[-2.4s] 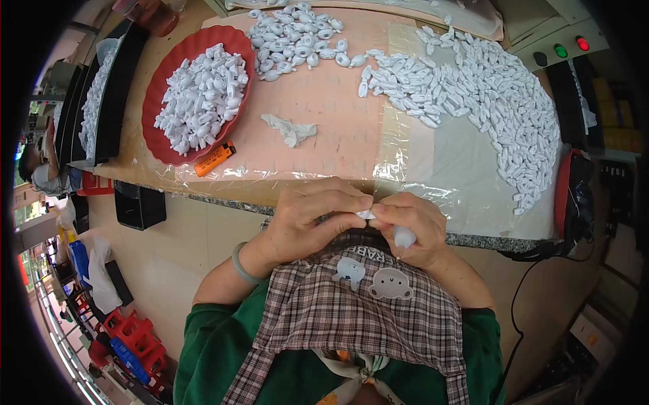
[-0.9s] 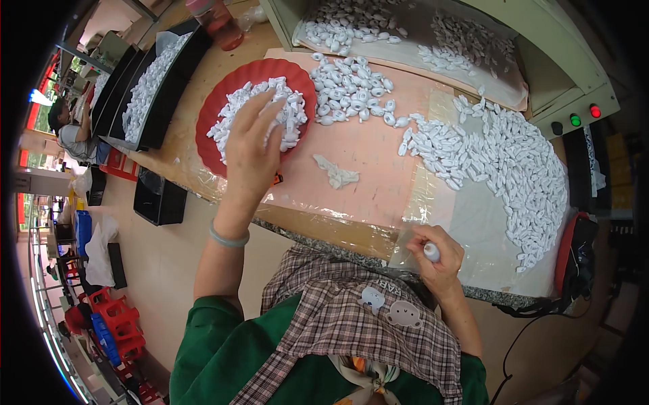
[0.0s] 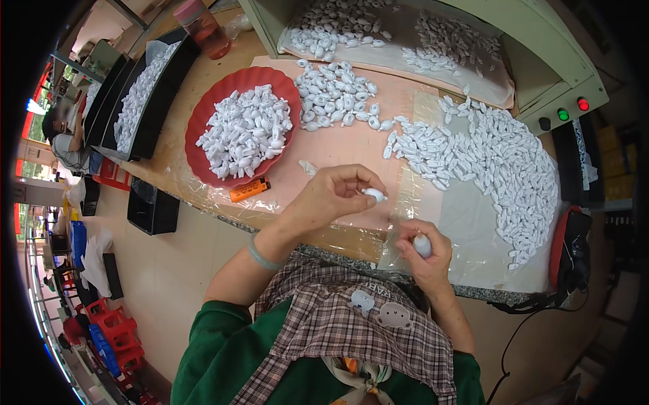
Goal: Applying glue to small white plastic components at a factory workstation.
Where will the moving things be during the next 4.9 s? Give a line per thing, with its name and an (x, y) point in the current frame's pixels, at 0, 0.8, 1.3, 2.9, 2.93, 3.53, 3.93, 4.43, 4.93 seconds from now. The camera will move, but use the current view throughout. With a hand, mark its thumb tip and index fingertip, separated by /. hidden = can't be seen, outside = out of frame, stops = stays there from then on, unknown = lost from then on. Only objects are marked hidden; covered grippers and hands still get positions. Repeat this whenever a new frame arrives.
translucent glue bottle: (422, 244) (437, 238) (443, 247) (439, 250) (439, 250) (429, 252) (429, 251) (433, 246) (458, 216)
rounded white plastic part: (374, 194) (378, 222) (382, 231) (380, 233) (381, 233) (377, 223) (378, 223) (378, 225) (370, 219)
left hand: (374, 202)/(381, 189) (367, 221)/(383, 211) (373, 233)/(386, 219) (371, 235)/(385, 222) (371, 234)/(385, 221) (373, 228)/(379, 214) (374, 228)/(381, 214) (373, 227)/(381, 214) (366, 226)/(375, 207)
right hand: (397, 243)/(405, 226) (431, 242)/(439, 222) (452, 257)/(461, 220) (442, 262)/(454, 230) (441, 262)/(454, 230) (426, 265)/(443, 236) (428, 263)/(442, 235) (433, 258)/(447, 231) (444, 216)/(456, 201)

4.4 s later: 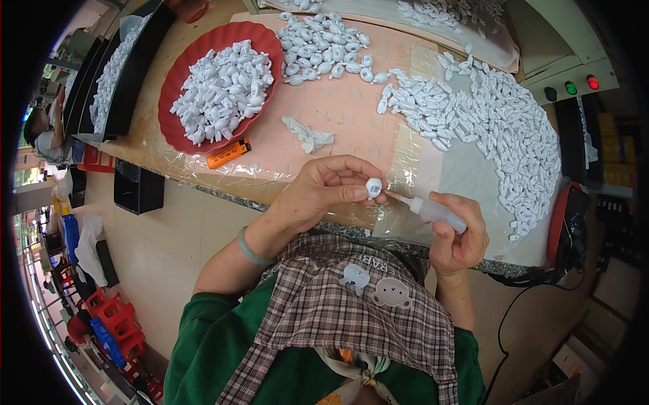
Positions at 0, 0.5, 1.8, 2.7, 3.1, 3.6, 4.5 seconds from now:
translucent glue bottle: (437, 213) (460, 179) (445, 184) (411, 238) (411, 239) (406, 250) (407, 240)
rounded white plastic part: (373, 187) (365, 180) (373, 183) (380, 209) (379, 213) (376, 224) (377, 214)
slim white plastic part: hidden hidden (422, 171) (391, 213) (391, 216) (386, 225) (387, 217)
left hand: (367, 190)/(377, 175) (360, 188)/(370, 167) (368, 192)/(376, 174) (372, 215)/(386, 196) (373, 220)/(386, 202) (370, 229)/(382, 214) (372, 221)/(383, 204)
right hand: (437, 227)/(453, 196) (446, 179)/(458, 164) (424, 179)/(428, 167) (391, 219)/(397, 206) (390, 222)/(397, 208) (382, 230)/(392, 219) (387, 220)/(393, 211)

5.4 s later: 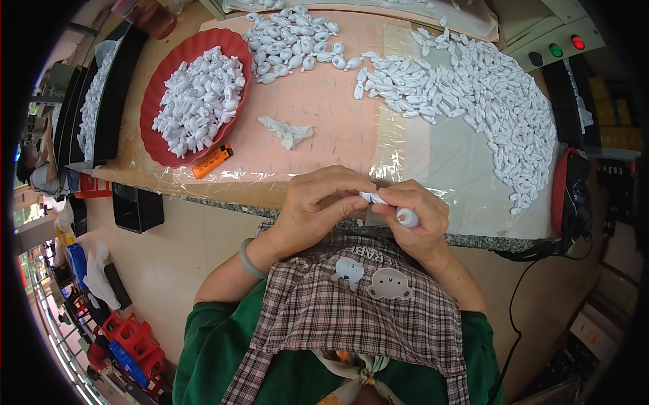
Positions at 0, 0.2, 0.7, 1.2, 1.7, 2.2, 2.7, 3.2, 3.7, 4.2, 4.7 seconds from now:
translucent glue bottle: (407, 217) (410, 202) (408, 186) (412, 188) (404, 189) (410, 185) (441, 177) (441, 200) (434, 200) (435, 202) (428, 212)
rounded white plastic part: (366, 196) (365, 191) (338, 178) hidden hidden hidden hidden hidden hidden hidden hidden
slim white plastic part: (378, 199) (377, 193) (343, 166) hidden hidden hidden hidden hidden hidden hidden hidden
rounded white plastic part: (354, 63) (354, 63) (354, 63) (354, 63) (359, 80) (365, 101) (360, 174) (364, 179) (365, 181) (367, 188) (360, 181)
left hand: (358, 201)/(368, 180) (358, 194)/(368, 176) (322, 165)/(342, 156) (231, 116)/(226, 92) (349, 67)/(352, 56) (357, 103)/(366, 84) (350, 176)/(368, 157) (352, 182)/(371, 163) (351, 182)/(370, 166) (356, 189)/(372, 173) (352, 185)/(362, 171)
right hand: (373, 205)/(383, 193) (377, 200)/(382, 181) (379, 186)/(380, 173) (385, 186)/(386, 177) (379, 187)/(381, 179) (387, 184)/(390, 165) (433, 183)/(446, 153) (449, 212)/(457, 167) (439, 213)/(449, 172) (439, 215)/(449, 176) (421, 227)/(445, 191)

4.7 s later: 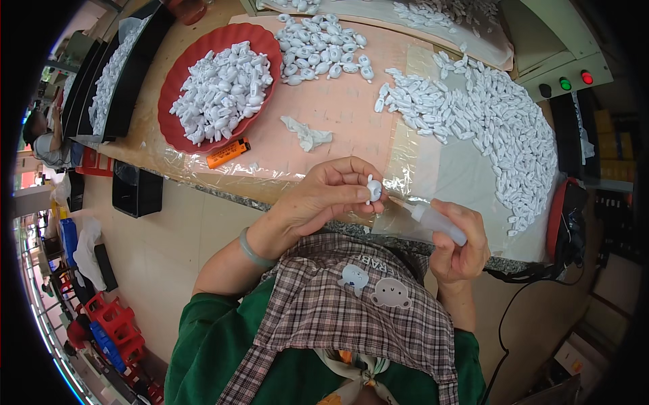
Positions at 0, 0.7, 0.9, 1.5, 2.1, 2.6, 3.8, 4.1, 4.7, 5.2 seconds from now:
translucent glue bottle: (438, 222) (447, 173) (436, 154) (388, 109) (411, 176) (421, 179) (388, 234) (391, 234) (403, 219) (401, 229)
rounded white plastic part: (374, 188) (360, 178) (357, 180) (339, 181) (342, 172) (351, 178) (356, 185) (356, 191) (360, 202) (362, 211)
slim white plastic part: (379, 104) (379, 104) (379, 104) (375, 133) (369, 169) (379, 174) (372, 191) (370, 196) (373, 203) (373, 211)
left hand: (367, 191)/(377, 180) (353, 181)/(362, 168) (350, 183)/(360, 170) (337, 184)/(346, 171) (341, 178)/(350, 160) (346, 183)/(359, 168) (354, 191)/(365, 178) (357, 198)/(367, 182) (355, 209)/(367, 191) (359, 218)/(371, 200)
right hand: (430, 236)/(455, 204) (435, 176)/(450, 159) (416, 153)/(423, 143) (383, 115)/(388, 99) (382, 170)/(383, 169) (391, 179)/(389, 169) (382, 208)/(380, 197) (380, 210)/(378, 200) (372, 207)/(380, 199) (373, 217)/(380, 205)

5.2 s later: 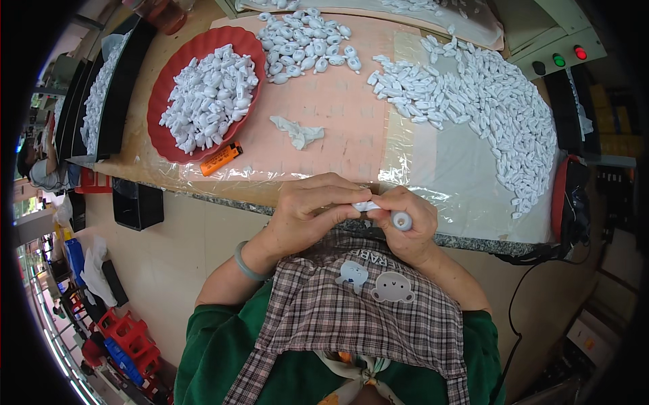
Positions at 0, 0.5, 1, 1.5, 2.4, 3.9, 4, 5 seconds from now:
translucent glue bottle: (402, 221) (402, 213) (416, 190) (413, 193) (402, 201) (422, 177) (424, 177) (450, 201)
rounded white plastic part: (359, 207) (359, 198) (356, 183) (356, 187) (357, 186) hidden hidden hidden
slim white plastic part: (371, 206) (371, 199) (369, 186) (369, 181) (372, 187) hidden hidden hidden
rounded white plastic part: (321, 65) (321, 65) (321, 65) (321, 65) (321, 65) (359, 140) (361, 144) (375, 181)
left hand: (357, 214)/(368, 194) (355, 206)/(365, 186) (348, 180)/(363, 164) (346, 173)/(369, 174) (351, 194)/(359, 173) (359, 141)/(366, 128) (360, 144)/(367, 132) (366, 185)/(379, 162)
right hand: (372, 211)/(377, 199) (369, 205)/(377, 193) (386, 188)/(387, 175) (384, 191)/(385, 178) (370, 196)/(377, 180) (420, 178)/(425, 164) (422, 178)/(427, 163) (457, 212)/(463, 172)

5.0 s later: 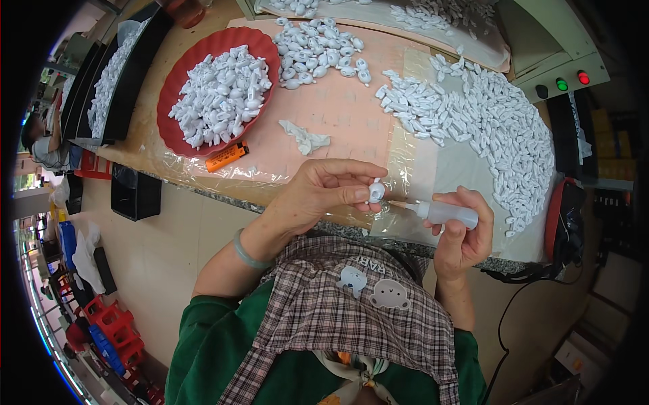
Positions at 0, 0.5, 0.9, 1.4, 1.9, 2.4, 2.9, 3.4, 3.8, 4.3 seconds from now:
translucent glue bottle: (446, 214) (441, 212) (441, 215) (440, 223) (432, 225) (437, 167) (414, 134) (420, 155) (409, 197) (404, 220)
rounded white plastic part: (376, 190) (374, 190) (377, 198) (374, 200) (369, 189) (355, 182) (347, 183) (346, 179) (357, 187) (361, 202)
slim white plastic part: hidden hidden hidden hidden hidden hidden hidden (395, 152) (373, 193) (370, 208)
left hand: (367, 193)/(381, 173) (366, 192)/(379, 177) (367, 199)/(382, 185) (365, 200)/(379, 190) (363, 192)/(371, 180) (350, 186)/(355, 173) (343, 186)/(350, 174) (341, 185)/(350, 169) (354, 195)/(362, 179) (361, 215)/(369, 193)
right hand: (453, 224)/(461, 188) (445, 222)/(455, 187) (446, 227)/(455, 192) (439, 241)/(457, 203) (422, 241)/(447, 206) (423, 168)/(432, 150) (410, 135)/(413, 122) (396, 161)/(398, 152) (376, 198)/(381, 190) (370, 214)/(377, 205)

